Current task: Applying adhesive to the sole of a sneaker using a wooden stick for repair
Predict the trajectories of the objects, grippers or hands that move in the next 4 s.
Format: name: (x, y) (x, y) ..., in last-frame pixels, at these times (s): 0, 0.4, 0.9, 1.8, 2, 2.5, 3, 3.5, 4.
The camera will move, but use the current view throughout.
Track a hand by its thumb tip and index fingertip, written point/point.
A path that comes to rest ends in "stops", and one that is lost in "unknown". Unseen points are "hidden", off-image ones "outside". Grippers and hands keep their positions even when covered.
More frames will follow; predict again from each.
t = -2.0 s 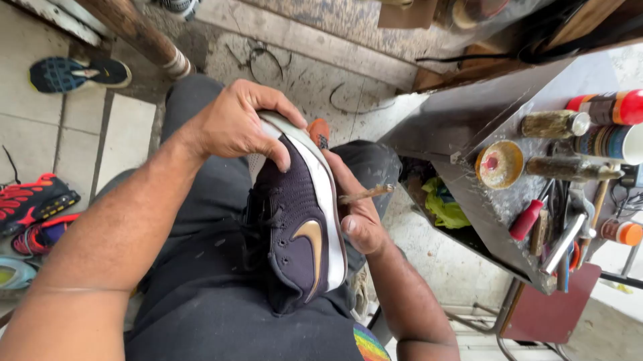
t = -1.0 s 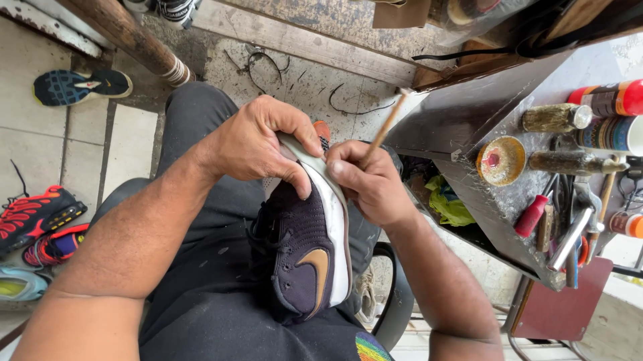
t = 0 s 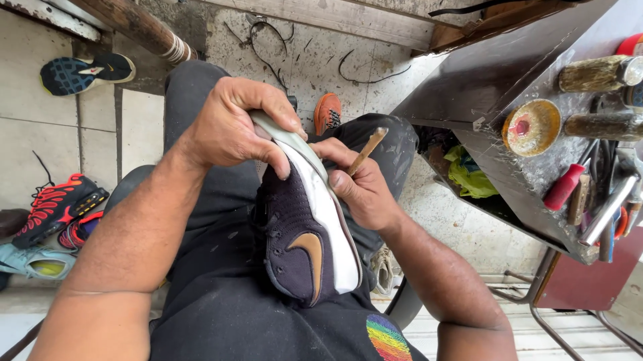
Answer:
purple and white sneaker with gold logo: (309, 216) (307, 214) (304, 215) (286, 211) (281, 215) (274, 224) (271, 224) (273, 220) (286, 218)
thin wooden glue brush: (363, 155) (358, 207) (357, 219) (356, 220) (359, 226) (366, 265) (379, 277) (341, 267) (347, 240)
left hand: (293, 175)/(295, 128) (298, 171)/(297, 125) (305, 172)/(305, 126) (257, 175)/(257, 134) (242, 179)/(244, 137) (216, 184)/(211, 148) (208, 181)/(202, 150) (228, 179)/(227, 142) (256, 181)/(258, 139)
right hand: (329, 173)/(303, 144) (339, 239)/(320, 144) (341, 256)/(323, 147) (346, 267)/(310, 189) (348, 271)/(312, 207) (353, 304)/(324, 223) (355, 296)/(332, 233) (334, 295)/(306, 216) (335, 274)/(310, 188)

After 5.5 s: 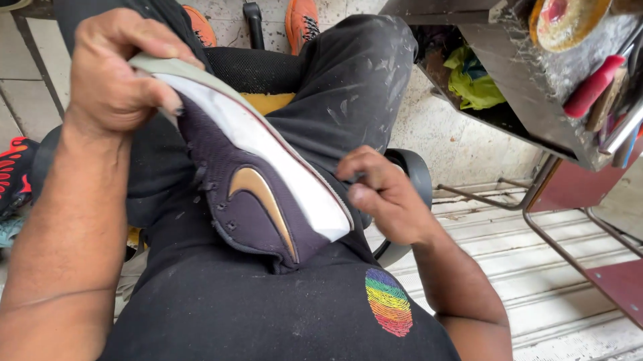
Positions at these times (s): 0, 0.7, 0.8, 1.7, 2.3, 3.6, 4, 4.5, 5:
purple and white sneaker with gold logo: (253, 175) (249, 179) (258, 151) outside outside (316, 17) outside outside outside
thin wooden glue brush: hidden (385, 182) (392, 160) (361, 57) (405, 21) (364, 47) (379, 46) (400, 64) (419, 80)
left hand: (170, 110)/(163, 57) (146, 128)/(144, 125) (181, 109)/(185, 119) (296, 72)/(279, 40) (353, 60)/outside (273, 83)/(284, 23) outside outside (207, 87)/(160, 28)
right hand: (354, 193)/(340, 180) (341, 238)/(319, 158) (323, 204)/(326, 117) (303, 70)/(307, 35) (355, 42)/(351, 10) (356, 95)/(333, 75) (340, 65)/(361, 22) (414, 64)/(367, 51) (391, 49)/(390, 31)

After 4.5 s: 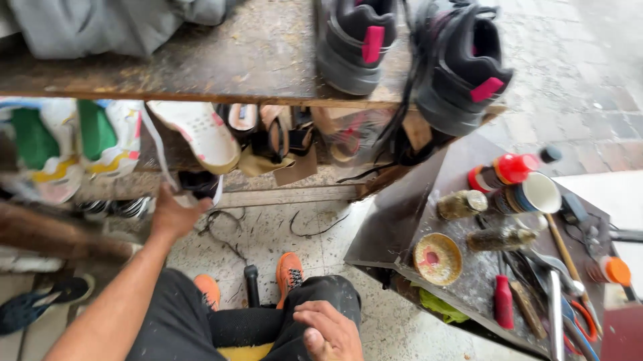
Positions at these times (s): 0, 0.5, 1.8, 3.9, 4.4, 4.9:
purple and white sneaker with gold logo: hidden hidden hidden outside (205, 284) outside
thin wooden glue brush: (326, 318) (345, 326) hidden hidden outside outside
left hand: (208, 200)/(176, 188) (192, 355)/(168, 316) outside/(159, 335) outside outside outside
right hand: (309, 331)/(293, 319) (320, 308)/(317, 296) (283, 303)/(306, 274) unknown

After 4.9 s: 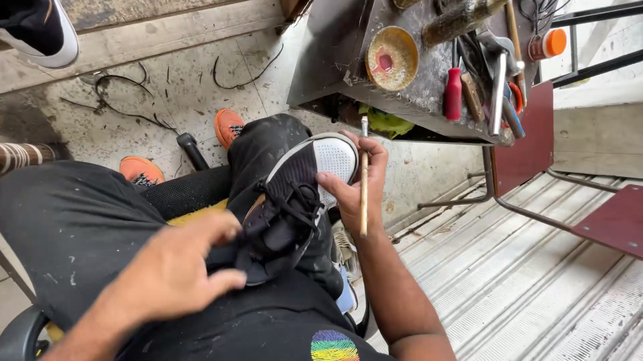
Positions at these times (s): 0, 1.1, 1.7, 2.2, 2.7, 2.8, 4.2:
purple and white sneaker with gold logo: (296, 206) (249, 169) (271, 178) (270, 175) (266, 178) (267, 178) (262, 191)
thin wooden glue brush: (364, 178) (467, 152) (449, 68) (448, 82) (448, 128) (445, 139) (373, 169)
left hand: (242, 281)/(235, 241) (317, 152)/(297, 128) stops
right hand: (318, 177)/(359, 144) (433, 133)/(424, 123) (413, 63)/(414, 54) (437, 74)/(447, 70) (440, 118)/(441, 113) (426, 131)/(432, 124) (335, 143)/(332, 151)

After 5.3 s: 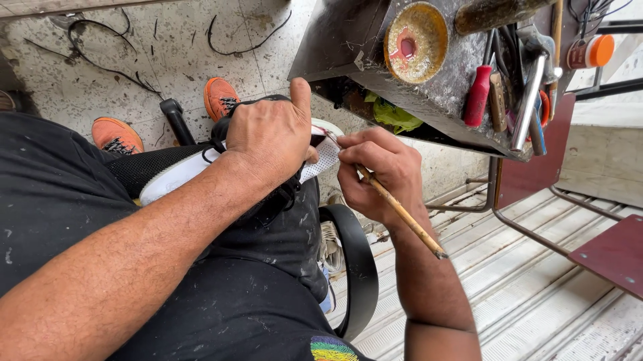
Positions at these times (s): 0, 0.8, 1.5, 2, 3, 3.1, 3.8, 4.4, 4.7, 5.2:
thin wooden glue brush: (387, 196) (386, 195) (398, 213) (380, 202) (328, 241) (317, 243) (348, 217) (372, 121) (347, 119) (349, 125)
left hand: (314, 155)/(294, 88) (315, 152)/(296, 84) (315, 150)/(291, 84) (318, 156)/(299, 87) (319, 181)/(304, 114) (315, 188)/(308, 120) (313, 182)/(303, 141) (331, 180)/(321, 149) (329, 175)/(316, 132) (324, 171)/(311, 128)
right hand: (340, 152)/(340, 162) (341, 154)/(338, 162) (361, 164)/(355, 173) (339, 157)/(334, 166) (331, 209)/(324, 177) (320, 213)/(316, 172) (337, 202)/(333, 162) (340, 145)/(335, 136) (325, 149)/(322, 143) (326, 149)/(326, 130)

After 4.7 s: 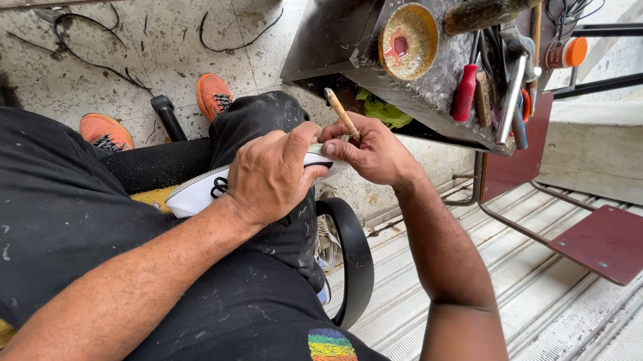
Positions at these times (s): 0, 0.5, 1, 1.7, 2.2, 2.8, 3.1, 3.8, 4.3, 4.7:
purple and white sneaker with gold logo: (256, 183) (256, 184) (257, 184) (268, 191) stops
thin wooden glue brush: (344, 116) (345, 122) (330, 105) (464, 157) (391, 215) (379, 210) (373, 218) (377, 217) (400, 244) (425, 198)
left hand: (327, 170)/(316, 129) (322, 166)/(311, 124) (325, 163)/(310, 122) (319, 158)/(296, 118) (316, 158)/(288, 140) stops
right hand: (322, 145)/(319, 140) (323, 145)/(323, 127) (318, 142)/(315, 116) (450, 131)/(406, 114) (346, 175)/(353, 177) (333, 170)/(338, 174) (338, 165)/(337, 170) (336, 169)/(336, 175) (322, 216)/(330, 228) (359, 198)/(360, 198)

